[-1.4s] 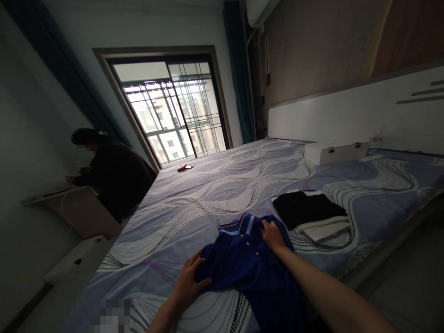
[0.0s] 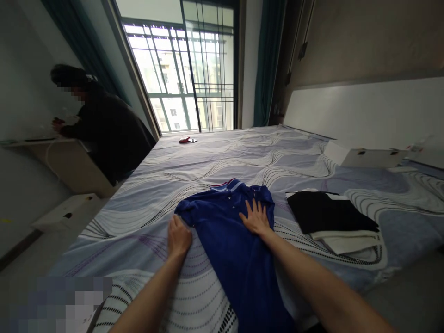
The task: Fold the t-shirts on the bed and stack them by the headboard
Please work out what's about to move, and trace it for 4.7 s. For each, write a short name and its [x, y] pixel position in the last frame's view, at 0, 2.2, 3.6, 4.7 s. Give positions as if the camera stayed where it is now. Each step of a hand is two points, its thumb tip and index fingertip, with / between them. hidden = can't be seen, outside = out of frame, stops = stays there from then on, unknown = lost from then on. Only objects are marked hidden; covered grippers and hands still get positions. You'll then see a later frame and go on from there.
blue polo shirt: [237, 254] [240, 289] [242, 266] [218, 239]
left hand: [185, 226]/[179, 214] [168, 324]/[171, 302] [181, 223]/[171, 216] [176, 188]/[172, 186]
right hand: [241, 213]/[248, 201] [276, 299]/[266, 266] [251, 205]/[254, 191] [228, 176]/[234, 172]

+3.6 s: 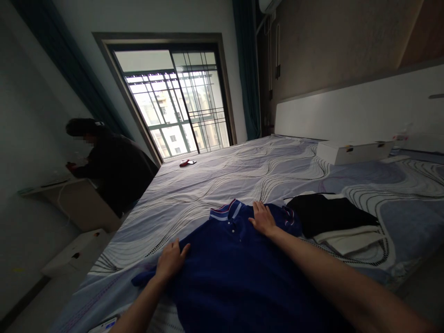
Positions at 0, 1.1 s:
blue polo shirt: [250, 282] [225, 257]
left hand: [185, 244]/[176, 239] [179, 210]/[175, 209]
right hand: [251, 217]/[253, 202] [228, 191]/[233, 186]

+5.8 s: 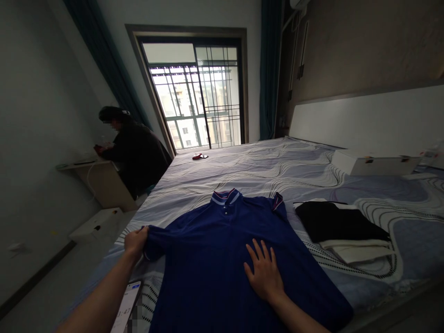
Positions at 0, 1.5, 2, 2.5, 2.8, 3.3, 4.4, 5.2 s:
blue polo shirt: [234, 268] [234, 261] [247, 210] [241, 247] [236, 251] [229, 251] [231, 241] [233, 255]
left hand: [154, 225]/[154, 232] [189, 242]/[188, 230] unknown
right hand: [245, 261]/[248, 244] [243, 258]/[246, 237] [276, 210]/[279, 201] [285, 202]/[286, 200] [263, 214]/[261, 208] [248, 210]/[252, 202] [239, 183]/[243, 181] [278, 244]/[283, 228]

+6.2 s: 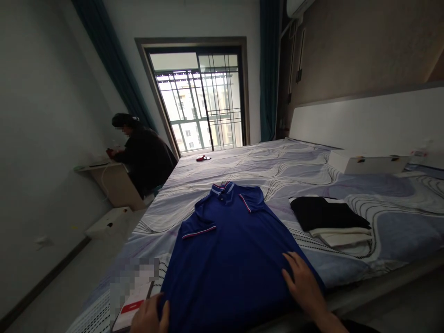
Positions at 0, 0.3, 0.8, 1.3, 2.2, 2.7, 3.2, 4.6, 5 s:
blue polo shirt: [232, 250] [230, 242] [229, 232] [222, 231] [221, 228] [221, 230] [219, 231] [225, 233] [222, 235]
right hand: [286, 270]/[284, 255] [233, 240]/[235, 227] [196, 210]/[201, 210] [195, 202]/[199, 201] [204, 200]/[206, 197] unknown

